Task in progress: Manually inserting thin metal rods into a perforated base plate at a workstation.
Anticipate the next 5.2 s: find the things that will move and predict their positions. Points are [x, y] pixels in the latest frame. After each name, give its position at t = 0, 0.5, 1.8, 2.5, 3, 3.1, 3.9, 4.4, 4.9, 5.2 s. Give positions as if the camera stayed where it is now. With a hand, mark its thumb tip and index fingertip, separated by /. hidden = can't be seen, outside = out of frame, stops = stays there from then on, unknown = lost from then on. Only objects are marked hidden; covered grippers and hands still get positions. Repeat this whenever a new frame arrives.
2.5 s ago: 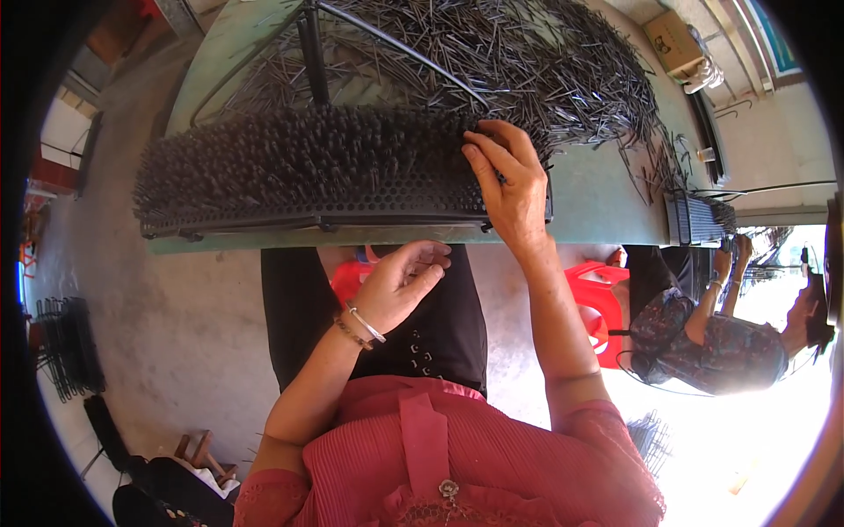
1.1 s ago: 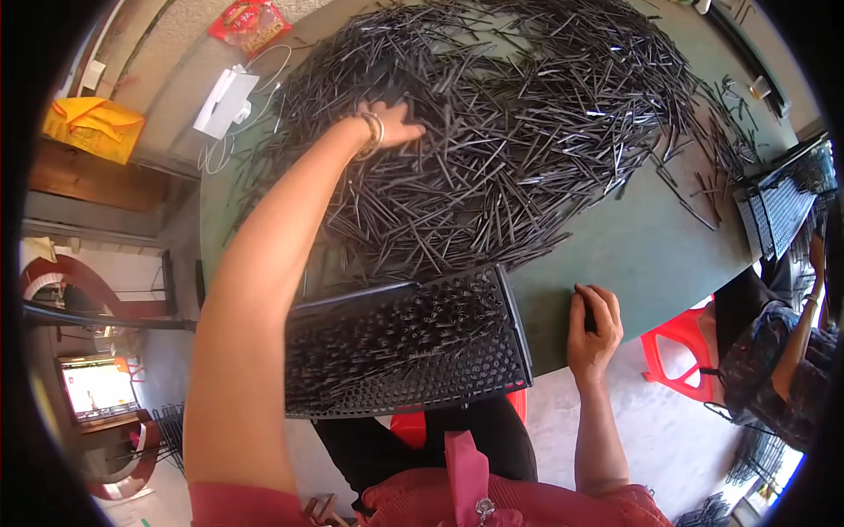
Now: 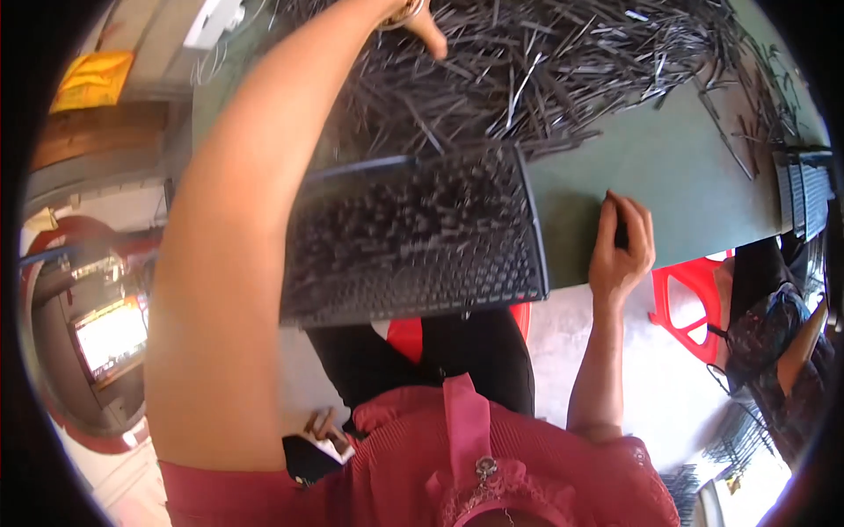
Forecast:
bundle of thin dark metal rods: hidden hidden outside outside outside outside outside outside [289, 86] [300, 310]
left hand: [447, 53]/[410, 10] [404, 49]/[370, 28] outside outside outside outside outside outside [315, 142]/[344, 101] [346, 352]/[362, 302]
right hand: [615, 208]/[617, 198] [611, 204]/[612, 194] [636, 50]/[607, 30] outside outside outside outside outside outside [208, 295]/[203, 178]

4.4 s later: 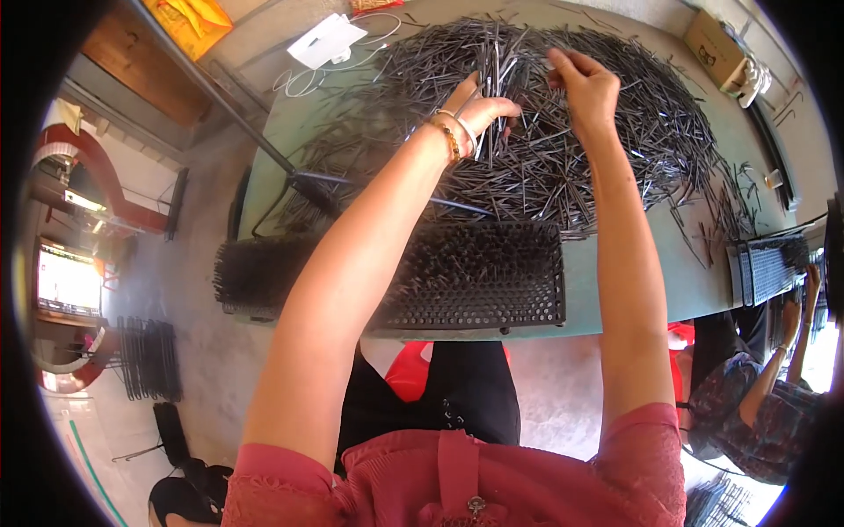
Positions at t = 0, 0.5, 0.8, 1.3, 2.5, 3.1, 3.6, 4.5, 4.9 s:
bundle of thin dark metal rods: [492, 95] [479, 139] [428, 271] [394, 357] [377, 379] [384, 369] [385, 374] [393, 386] [392, 381]
left hand: [521, 108]/[514, 94] [505, 172]/[511, 162] [459, 305]/[470, 280] [414, 385]/[411, 356] [383, 380]/[396, 360] [401, 373]/[404, 359] [393, 371]/[401, 360] [403, 402]/[412, 390] [403, 399]/[410, 389]
right hand: [550, 56]/[550, 54] [513, 35]/[465, 56] [395, 220]/[393, 155] [358, 291]/[354, 262] [386, 364]/[399, 325] [397, 385]/[393, 368] [378, 425]/[357, 418] [417, 277]/[416, 258] [411, 286]/[403, 277]

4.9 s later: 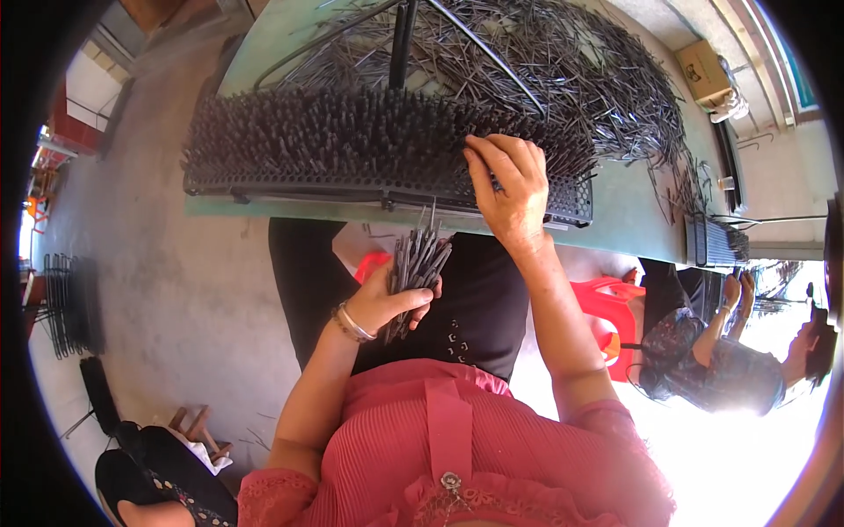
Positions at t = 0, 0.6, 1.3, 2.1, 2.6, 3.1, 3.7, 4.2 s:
bundle of thin dark metal rods: [414, 274] [419, 274] [421, 275] [449, 264] [445, 266] [442, 272] stops
left hand: [431, 293]/[434, 284] [436, 301]/[443, 273] [436, 299]/[444, 281] [458, 298]/[469, 265] [456, 295]/[464, 272] [454, 299]/[460, 279] stops
right hand: [473, 154]/[475, 139] [468, 151]/[473, 143] [467, 149]/[469, 138] [481, 201]/[476, 203] [537, 138]/[534, 130] [520, 148]/[521, 139] stops

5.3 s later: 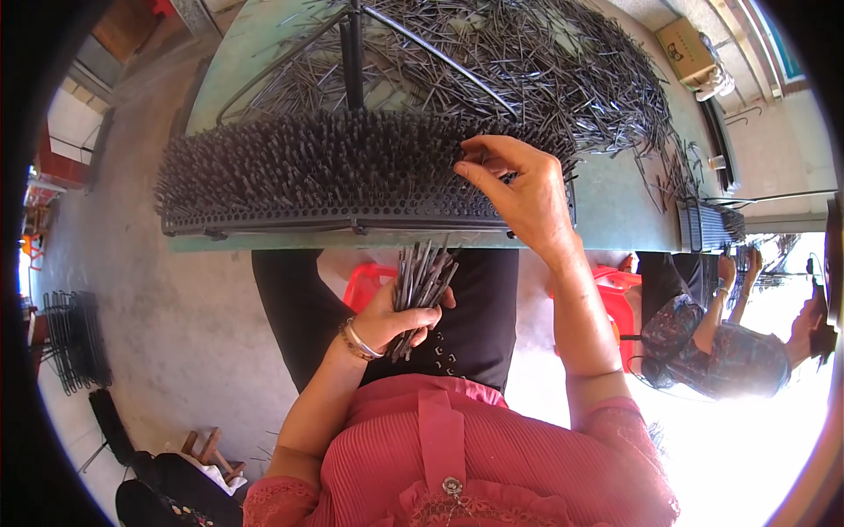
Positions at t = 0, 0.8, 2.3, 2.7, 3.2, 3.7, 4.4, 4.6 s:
bundle of thin dark metal rods: [418, 292] [420, 292] [429, 289] [425, 282] [443, 285] [451, 281] [446, 291] [447, 291]
left hand: [436, 315]/[445, 291] [442, 309]/[448, 276] [451, 300]/[458, 278] [451, 293]/[457, 277] [463, 310]/[471, 292] [473, 297]/[482, 260] [469, 303]/[473, 268] [469, 304]/[472, 269]
right hand: [467, 167]/[470, 147] [461, 155]/[468, 134] [468, 167]/[476, 142] [483, 196]/[485, 186] [470, 235]/[461, 239] [518, 155]/[519, 145] [504, 153]/[509, 141] [495, 162]/[502, 146]

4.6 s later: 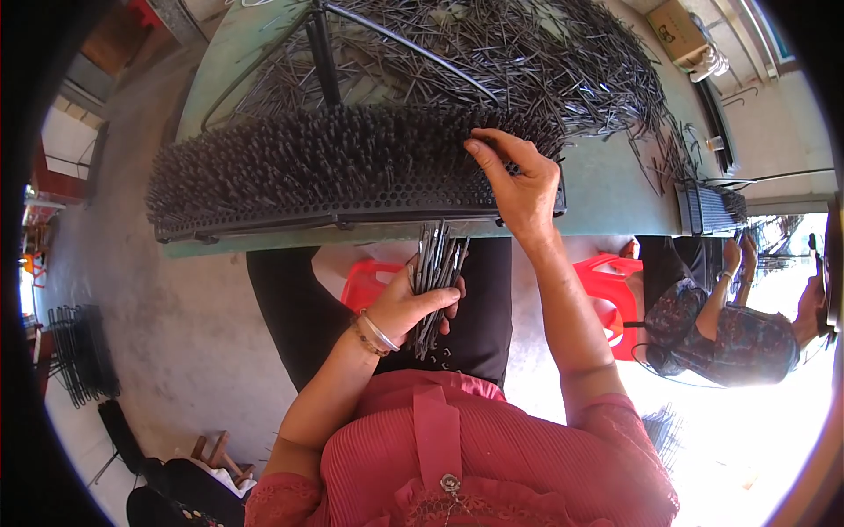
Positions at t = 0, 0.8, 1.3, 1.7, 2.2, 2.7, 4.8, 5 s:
bundle of thin dark metal rods: [434, 283] [434, 284] [419, 272] [432, 268] [446, 256] [443, 256] [455, 264] [455, 265]
thin dark metal rod: hidden hidden hidden [491, 209] [500, 151] hidden hidden hidden
left hand: [456, 295]/[460, 260] [456, 296]/[458, 271] [443, 282]/[451, 264] [461, 279]/[470, 255] [472, 262]/[476, 256] [468, 261]/[475, 257] [479, 279]/[485, 249] [479, 279]/[486, 249]
right hand: [475, 149]/[482, 132] [474, 149]/[477, 138] [460, 207]/[463, 200] [521, 170]/[513, 169] [516, 138]/[523, 130] [506, 150]/[512, 139] [533, 155]/[534, 139] [526, 160]/[529, 143]

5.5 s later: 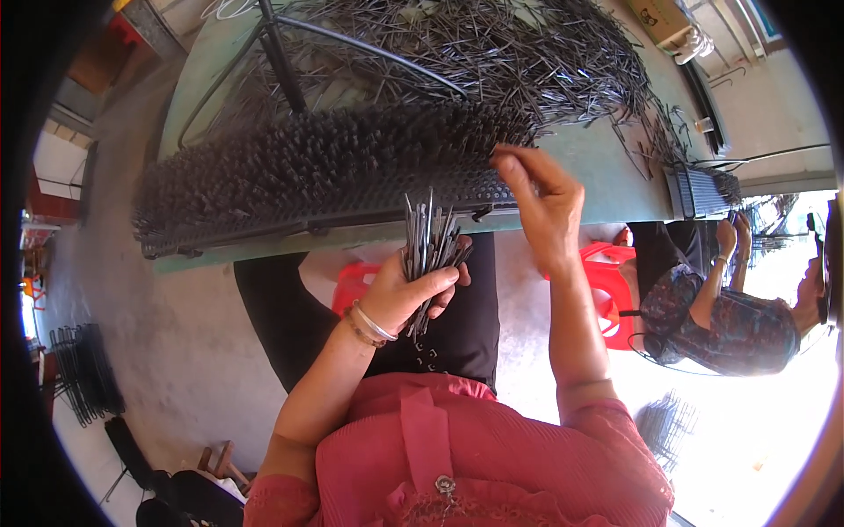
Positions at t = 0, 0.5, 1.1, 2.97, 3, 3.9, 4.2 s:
left hand: [456, 273]/[466, 248] [444, 295]/[456, 268] [436, 275]/[445, 242] stops
right hand: [500, 166]/[497, 155] [442, 208]/[436, 215] [486, 136]/[493, 133] [479, 141]/[487, 113] [479, 142]/[487, 115] [465, 152]/[463, 138] [464, 143]/[463, 131]

